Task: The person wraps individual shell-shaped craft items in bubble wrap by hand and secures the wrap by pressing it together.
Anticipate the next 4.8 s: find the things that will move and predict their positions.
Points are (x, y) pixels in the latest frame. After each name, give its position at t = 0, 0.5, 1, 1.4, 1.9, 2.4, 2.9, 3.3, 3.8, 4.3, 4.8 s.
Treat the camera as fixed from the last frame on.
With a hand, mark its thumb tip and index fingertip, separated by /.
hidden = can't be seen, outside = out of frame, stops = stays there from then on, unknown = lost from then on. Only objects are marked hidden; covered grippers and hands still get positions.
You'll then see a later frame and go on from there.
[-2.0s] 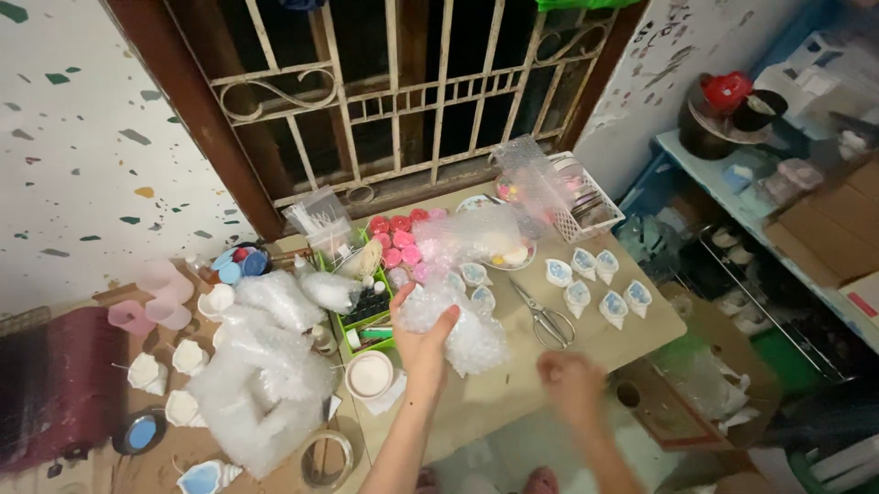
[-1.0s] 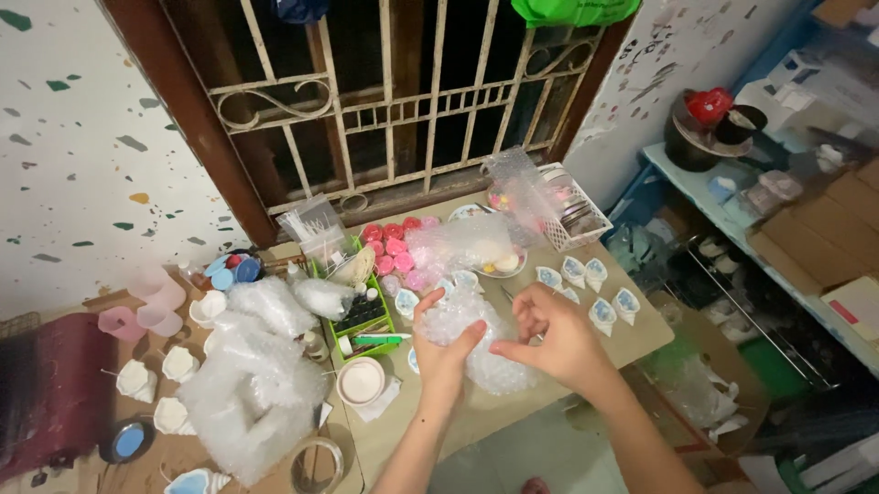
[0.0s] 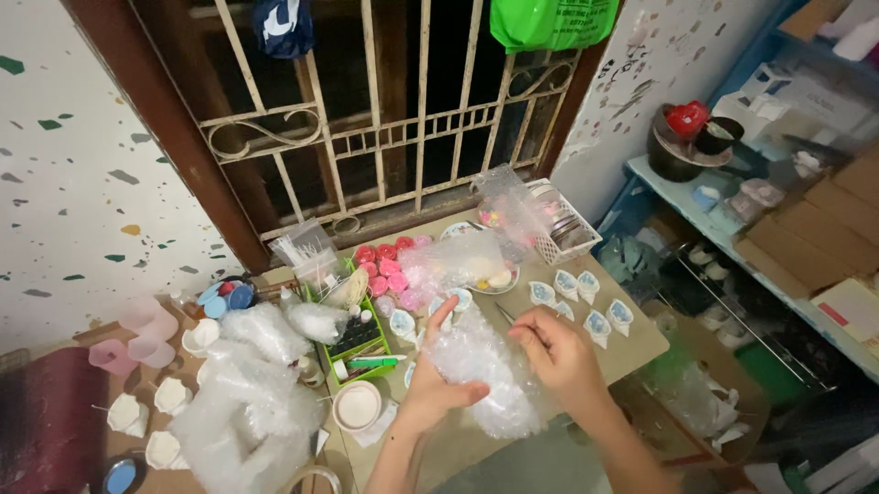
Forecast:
bubble-wrapped shell bundle: (483, 370) (494, 393) (357, 418) (228, 430) (232, 427) (235, 424) stops
bubble wrap sheet: (453, 262) (453, 262) (453, 262) (453, 262) (453, 262) (453, 260) (425, 226) (450, 270) (396, 290) (414, 318) (431, 340)
blue and white shell candle: hidden hidden (450, 375) (450, 375) (450, 375) (450, 375) (450, 375) hidden hidden hidden (487, 319)
left hand: (478, 392)/(457, 299) (482, 407)/(467, 321) (354, 421)/(329, 407) (247, 427)/(181, 448) unknown
right hand: (517, 336)/(514, 336) (510, 359)/(498, 338) (517, 408)/(520, 392) (529, 423)/(532, 413) (489, 300)/(487, 295) (465, 274)/(446, 245) (467, 255)/(465, 243) (488, 283)/(485, 265) (507, 308)/(498, 310) (457, 378)/(462, 361) (508, 357)/(498, 299)

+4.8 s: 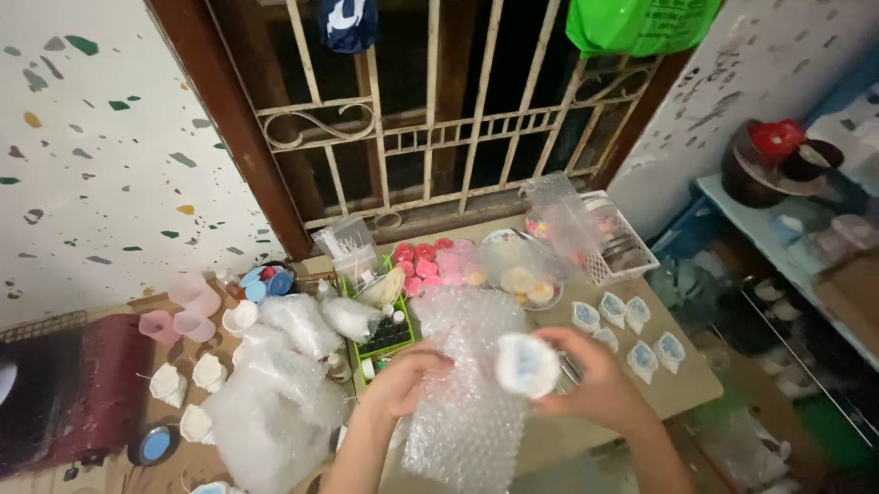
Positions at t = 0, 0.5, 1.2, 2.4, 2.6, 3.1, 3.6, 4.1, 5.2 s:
bubble wrap sheet: (464, 384) (470, 402) (461, 395) (463, 418) (462, 404) (488, 398) (492, 391) (491, 393) (500, 365)
blue and white shell candle: (526, 365) (489, 386) (474, 400) (484, 392) (483, 374) (488, 363) (488, 367) (492, 389) hidden
left hand: (438, 367)/(445, 359) (456, 392)/(468, 348) (444, 407)/(453, 375) (439, 384)/(446, 381) (469, 391)/(474, 381) (475, 384)/(460, 356) (485, 392)/(477, 356) (485, 404)/(492, 366) (516, 349)/(455, 327)
right hand: (543, 404)/(539, 338) (513, 417)/(491, 360) (528, 346)/(528, 319) (506, 465)/(507, 454) (510, 455)/(501, 439) (508, 430)/(504, 411) (523, 440)/(514, 427) (525, 392)/(524, 389) (527, 359)/(554, 345)

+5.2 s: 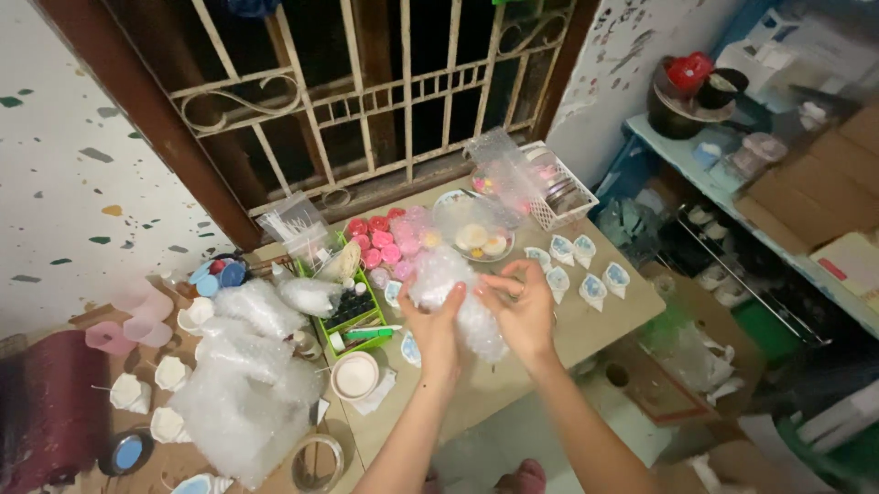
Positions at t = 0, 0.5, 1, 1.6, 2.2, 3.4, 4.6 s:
bubble wrap sheet: (457, 299) (438, 303) (432, 299) (443, 312) (457, 319) (479, 321) (347, 423)
left hand: (469, 280)/(412, 275) (436, 275)/(406, 271) (431, 285)/(403, 269) (457, 286)/(409, 278) (477, 291)/(427, 275) (496, 338)/(443, 265) (349, 417)/(326, 398)
right hand: (482, 289)/(505, 272) (518, 361)/(513, 364) (483, 432)/(480, 439) (533, 329)/(546, 322) (490, 325)/(507, 294) (527, 274)/(527, 273) (508, 389)/(510, 383)

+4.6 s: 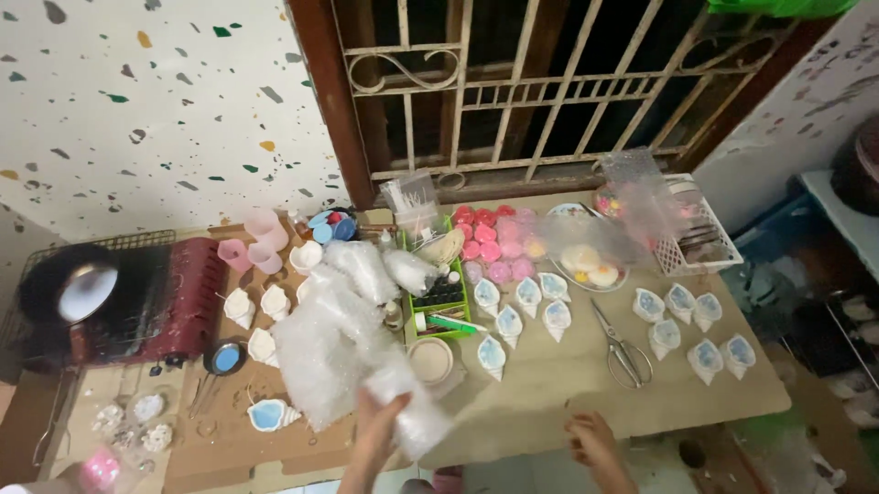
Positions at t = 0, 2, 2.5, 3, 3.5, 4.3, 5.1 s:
bubble wrap sheet: (408, 408) (367, 381) stops
bubble wrap sheet: (584, 243) (542, 266) (550, 324) (511, 325) (411, 319) (512, 326) (558, 365)
blue and white shell candle: (490, 355) (490, 355) (484, 354) (479, 353) (476, 353) (522, 353) (549, 372)
left hand: (408, 401)/(389, 375) (409, 357)/(449, 370) (481, 305)/(505, 304) (480, 316)/(475, 295) (391, 332)/(364, 288) (474, 346)/(482, 298) (503, 383)/(511, 310)
right hand: (566, 422)/(569, 416) (558, 292)/(568, 286) (570, 379)/(577, 346) (547, 339)/(561, 319) (475, 366)/(487, 346) (532, 386)/(527, 327) (557, 410)/(554, 348)

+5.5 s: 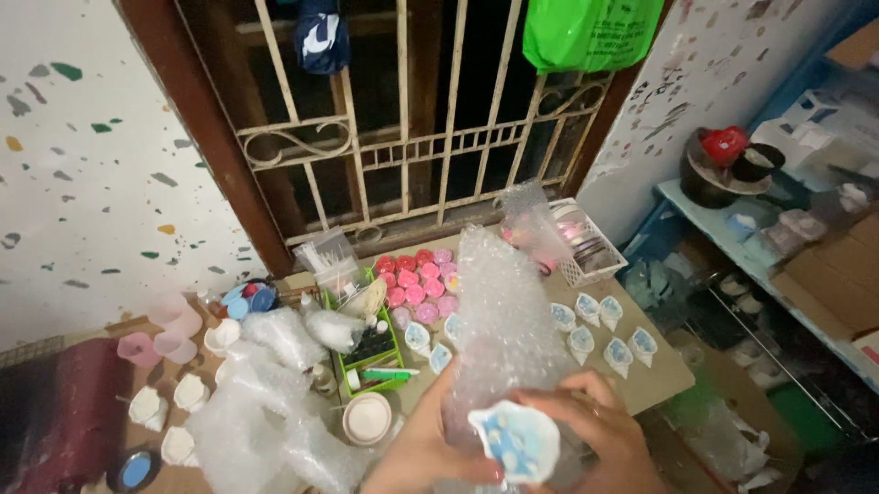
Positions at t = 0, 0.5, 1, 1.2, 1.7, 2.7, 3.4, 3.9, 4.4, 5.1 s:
bubble wrap sheet: (505, 364) (508, 366) (486, 382) (477, 417) (486, 424) (495, 420) (495, 433) (497, 426) (498, 424) (503, 415)
blue and white shell candle: (515, 440) (504, 425) (486, 387) (488, 386) (494, 381) (497, 385) (498, 382) (497, 370) (491, 370) (495, 363)
left hand: (493, 477)/(487, 354) (480, 454)/(491, 355) (471, 401)/(475, 359) (473, 394)/(472, 353) (478, 391)/(478, 358) (482, 388)/(481, 362) (438, 434)/(478, 370) (461, 418)/(478, 349) (472, 414)/(485, 344) (476, 393)/(476, 357)
right hand: (521, 485)/(521, 400) (581, 340)/(565, 328) (541, 330)/(543, 312) (530, 428)/(505, 404) (515, 445)/(508, 439) (549, 394)/(562, 369) (536, 455)/(500, 431) (530, 471)/(502, 433) (531, 426)/(537, 373) (543, 405)/(548, 375)

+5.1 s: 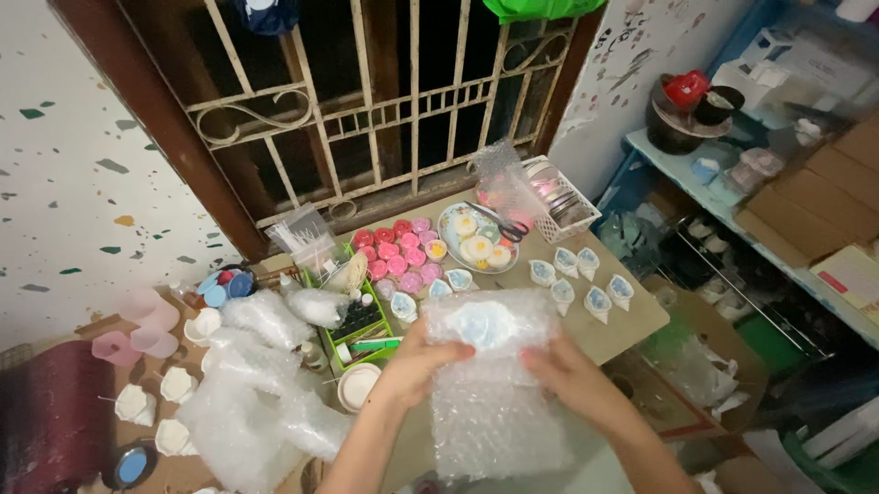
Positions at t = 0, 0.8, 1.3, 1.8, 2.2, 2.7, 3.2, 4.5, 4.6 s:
bubble wrap sheet: (492, 373) (497, 367) (505, 373) (507, 345) (477, 329) (457, 335) (410, 345) (453, 346) (466, 345)
left hand: (463, 355)/(461, 321) (479, 381)/(490, 343) (469, 384)/(492, 354) (442, 334)/(461, 297) (482, 315)/(459, 296) (438, 303)/(422, 313) (369, 323)/(365, 319) (418, 319)/(405, 333) (432, 315)/(418, 326)
right hand: (529, 360)/(532, 331) (523, 367)/(523, 355) (513, 360)/(519, 349) (513, 338)/(527, 334) (486, 337)/(498, 340) (526, 331)/(520, 318) outside/(442, 473) (538, 369)/(554, 364) (537, 376)/(569, 360)

